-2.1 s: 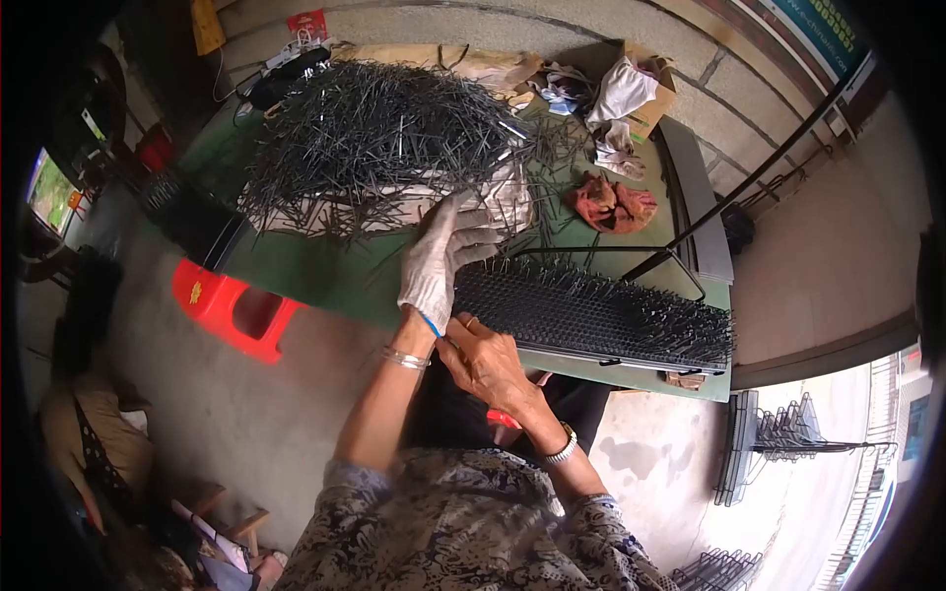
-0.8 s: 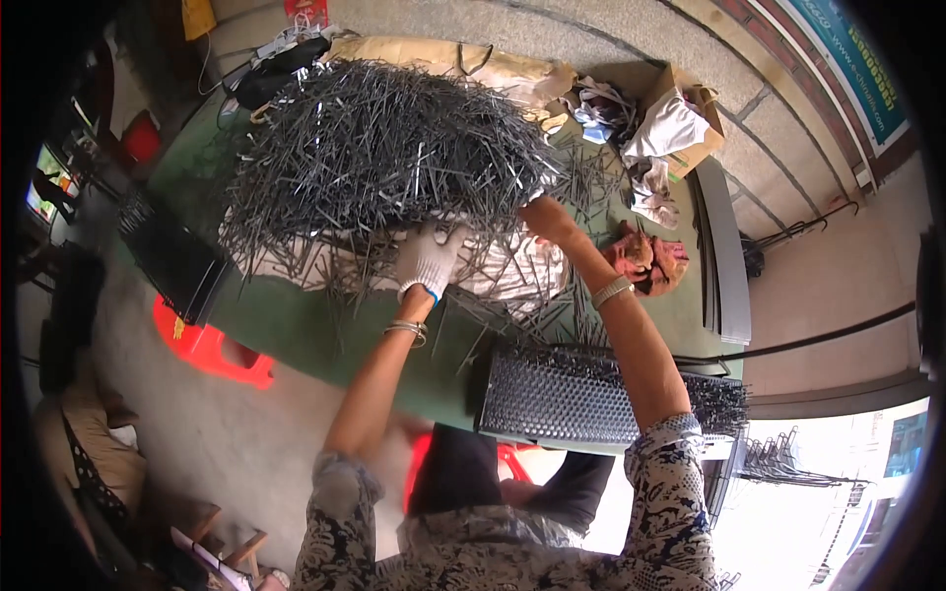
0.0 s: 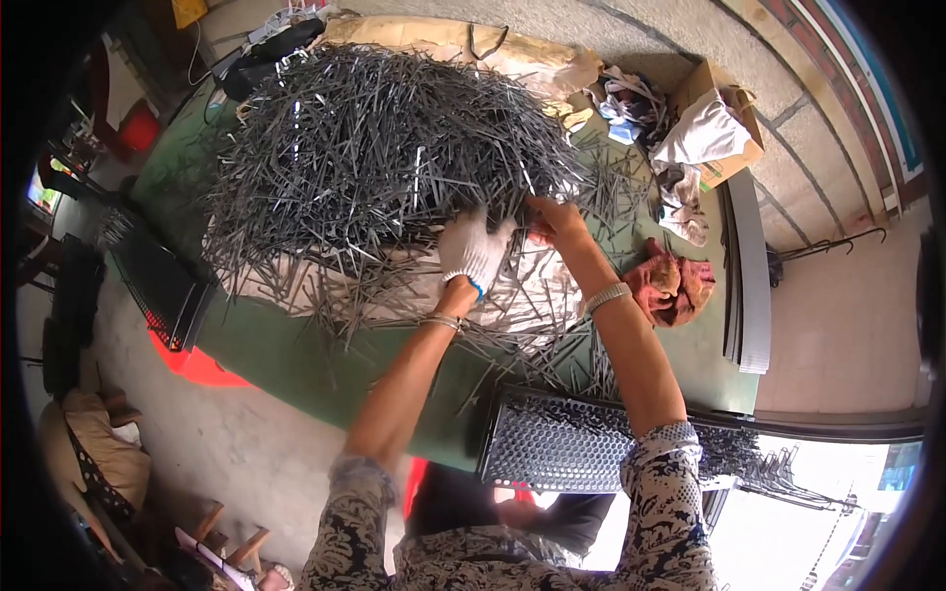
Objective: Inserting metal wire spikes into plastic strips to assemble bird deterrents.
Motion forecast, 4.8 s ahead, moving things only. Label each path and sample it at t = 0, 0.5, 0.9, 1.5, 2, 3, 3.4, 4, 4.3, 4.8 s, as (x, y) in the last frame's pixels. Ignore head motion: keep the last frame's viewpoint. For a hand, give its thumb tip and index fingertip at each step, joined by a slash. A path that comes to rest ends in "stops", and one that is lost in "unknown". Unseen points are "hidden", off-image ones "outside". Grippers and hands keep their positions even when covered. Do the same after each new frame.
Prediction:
left hand: (513, 223)/(481, 211) (491, 266)/(464, 241) (356, 182)/(307, 198) (365, 168)/(320, 185) (362, 172)/(326, 181) (367, 179)/(347, 185) (375, 178)/(344, 180) (376, 154)/(351, 161) (390, 191)/(371, 188) (344, 198)/(376, 198)
right hand: (528, 196)/(534, 208) (526, 140)/(554, 138) (407, 160)/(416, 178) (387, 161)/(385, 178) (388, 164)/(396, 170) (405, 187)/(413, 174) (383, 164)/(393, 168) (392, 161)/(399, 154) (412, 200)/(416, 184) (417, 202)/(428, 185)

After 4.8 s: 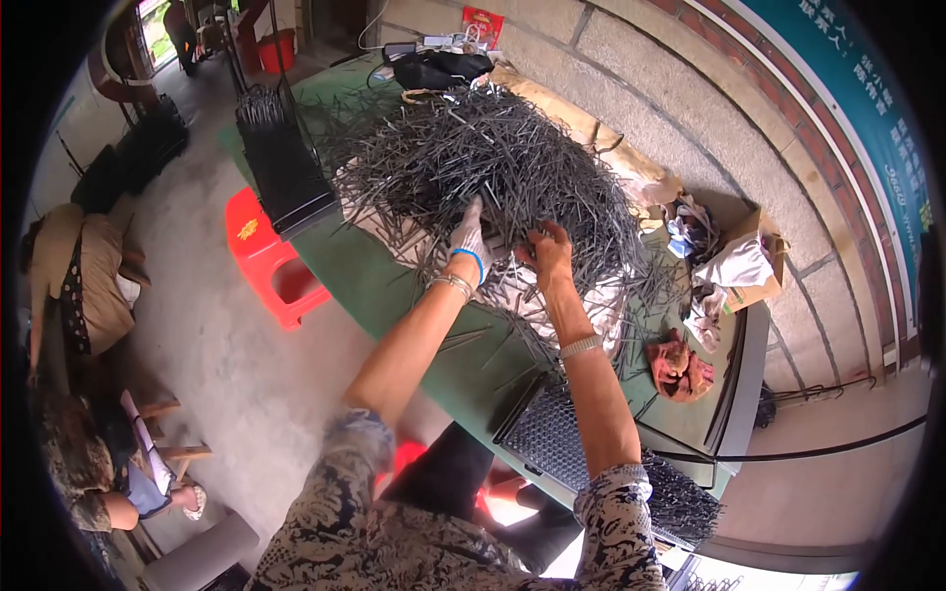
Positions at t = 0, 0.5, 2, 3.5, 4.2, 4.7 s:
bundle of thin metal spikes: (513, 223) (514, 228) (542, 290) (510, 322) (385, 282) (461, 303)
left hand: (480, 196)/(497, 209) (516, 204)/(499, 230) (557, 310)/(549, 306) (526, 324)/(520, 315) (392, 258)/(394, 263) (467, 291)/(475, 291)
right hand: (528, 225)/(536, 219) (523, 233)/(525, 224) (546, 287)/(559, 273) (536, 290)/(527, 288) (455, 285)/(481, 247) (496, 307)/(483, 287)

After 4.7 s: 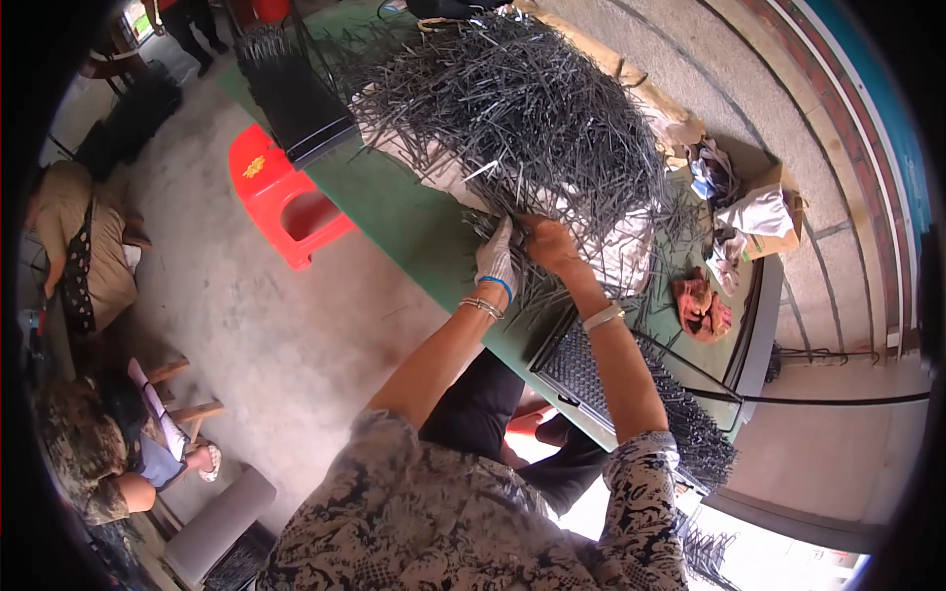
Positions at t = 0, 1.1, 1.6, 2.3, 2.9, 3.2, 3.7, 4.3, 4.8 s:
bundle of thin metal spikes: (495, 230) (494, 240) (506, 244) (525, 234) (528, 193) (532, 193) (542, 199) (512, 193) (549, 190)
left hand: (502, 218)/(510, 219) (502, 223)/(511, 226) (513, 226)/(521, 225) (530, 219)/(536, 227) (542, 173)/(552, 176) (534, 167)/(542, 177) (541, 166)/(551, 180) (511, 158)/(517, 174) (557, 214)/(549, 200)
right hand: (530, 236)/(517, 216) (553, 213)/(569, 199) (558, 226)/(562, 216) (544, 224)/(541, 228) (563, 196)/(559, 185) (576, 212)/(582, 200) (578, 231)/(578, 220) (616, 246)/(614, 249) (533, 213)/(561, 183)

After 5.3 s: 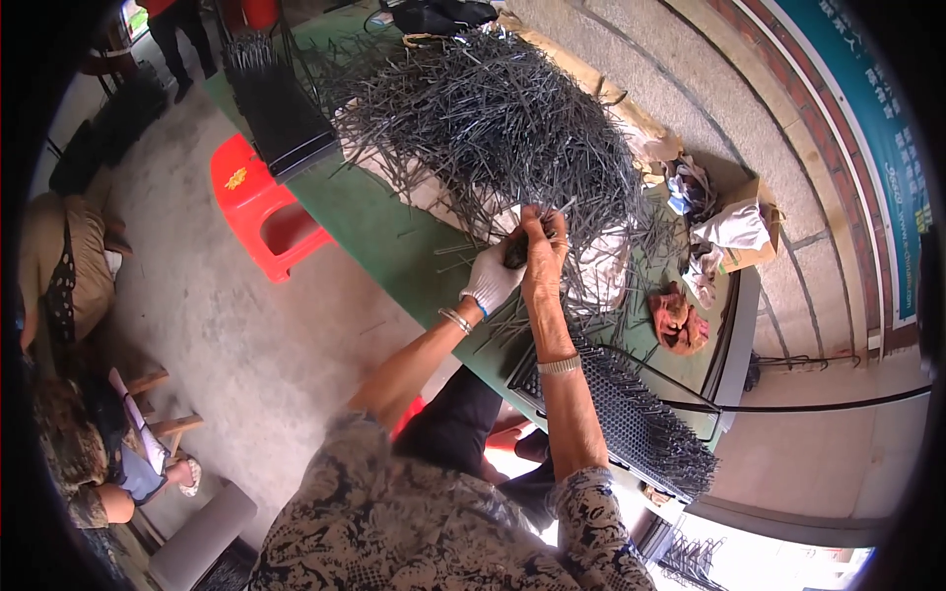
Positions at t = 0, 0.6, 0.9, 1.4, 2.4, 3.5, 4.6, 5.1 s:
bundle of thin metal spikes: (516, 248) (523, 256) (550, 246) (523, 229) (514, 261) (536, 267) (567, 383) (580, 418)
left hand: (527, 256)/(524, 231) (541, 266)/(532, 247) (563, 257)/(549, 237) (544, 239)/(539, 241) (532, 271)/(517, 243) (544, 236)/(551, 243) (576, 349)/(577, 371) (597, 381)/(591, 397)
right hand: (530, 208)/(530, 215) (557, 210)/(541, 217) (596, 200)/(575, 202) (655, 173)/(634, 177) (531, 217)/(506, 230) (541, 318)/(544, 331) (602, 465)/(599, 461) (640, 448)/(633, 447)

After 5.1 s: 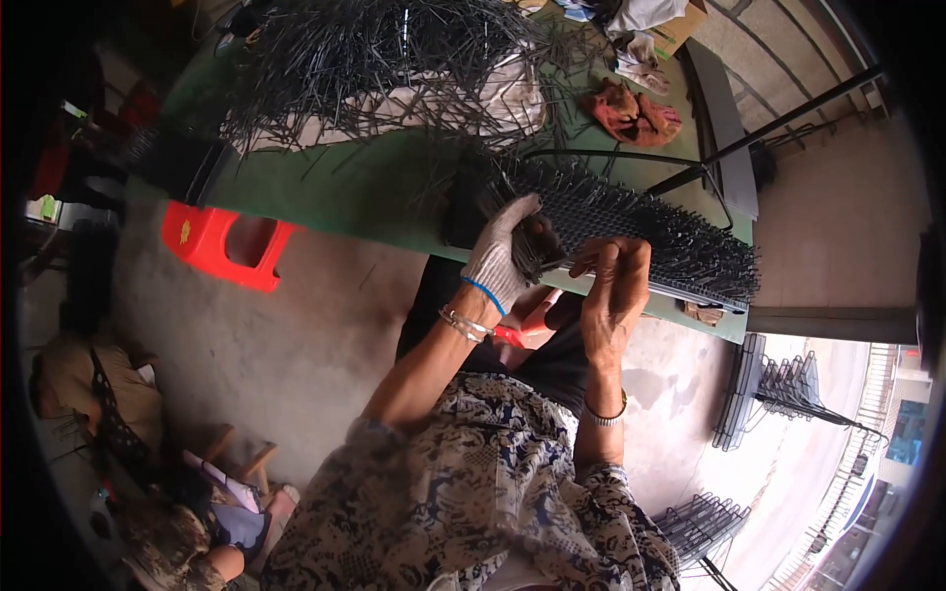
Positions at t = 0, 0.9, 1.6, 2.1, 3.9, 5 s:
bundle of thin metal spikes: (532, 244) (538, 289) (537, 290) (540, 291) (549, 292) (539, 285)
left hand: (528, 196)/(532, 216) (561, 293)/(560, 302) (563, 285)/(558, 295) (565, 291)/(558, 299) (571, 307)/(576, 304) (557, 280)/(567, 275)
right hand: (607, 245)/(602, 249) (589, 183)/(590, 179) (574, 175)/(577, 169) (573, 231)/(571, 233) (577, 237)/(575, 241) (618, 181)/(618, 180)

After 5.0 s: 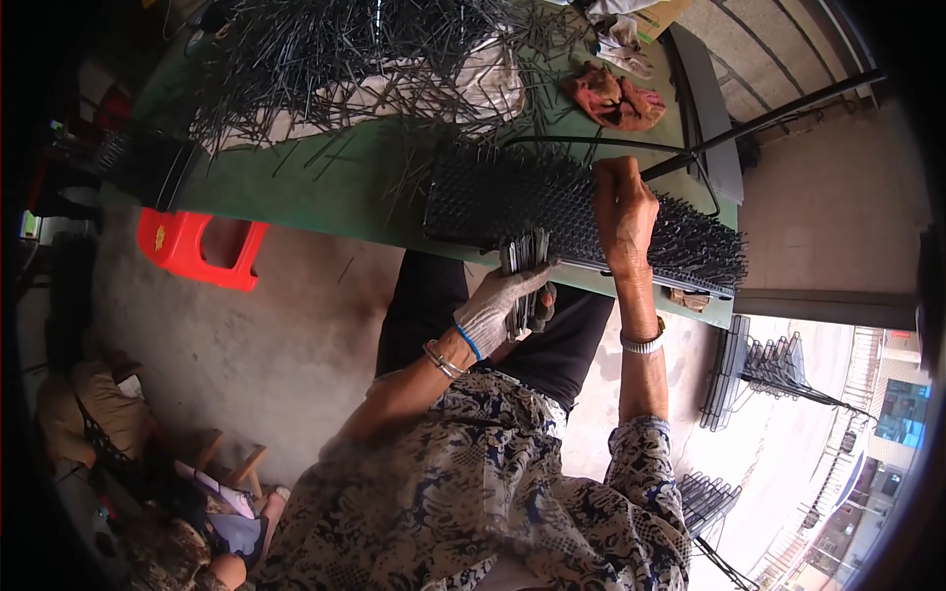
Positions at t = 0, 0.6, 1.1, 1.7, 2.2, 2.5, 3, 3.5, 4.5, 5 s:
bundle of thin metal spikes: (525, 276) (510, 269) (497, 257) (483, 244) (532, 277) (542, 283) (548, 280) (549, 273) stops
left hand: (544, 272)/(553, 266) (526, 260)/(531, 263) (517, 248)/(517, 252) (497, 229)/(502, 233) (544, 274)/(555, 277) (562, 285)/(566, 288) (571, 269)/(576, 274) (566, 265)/(569, 270) (557, 268)/(562, 271) (553, 265)/(560, 269)
right hand: (606, 168)/(607, 168) (579, 174)/(580, 165) (640, 291)/(619, 287) (663, 269)/(650, 271) (624, 270)/(599, 270) (581, 261)/(582, 260) (585, 254)/(595, 257) (594, 246)/(586, 237) (594, 252)/(590, 253) (645, 208)/(643, 205)

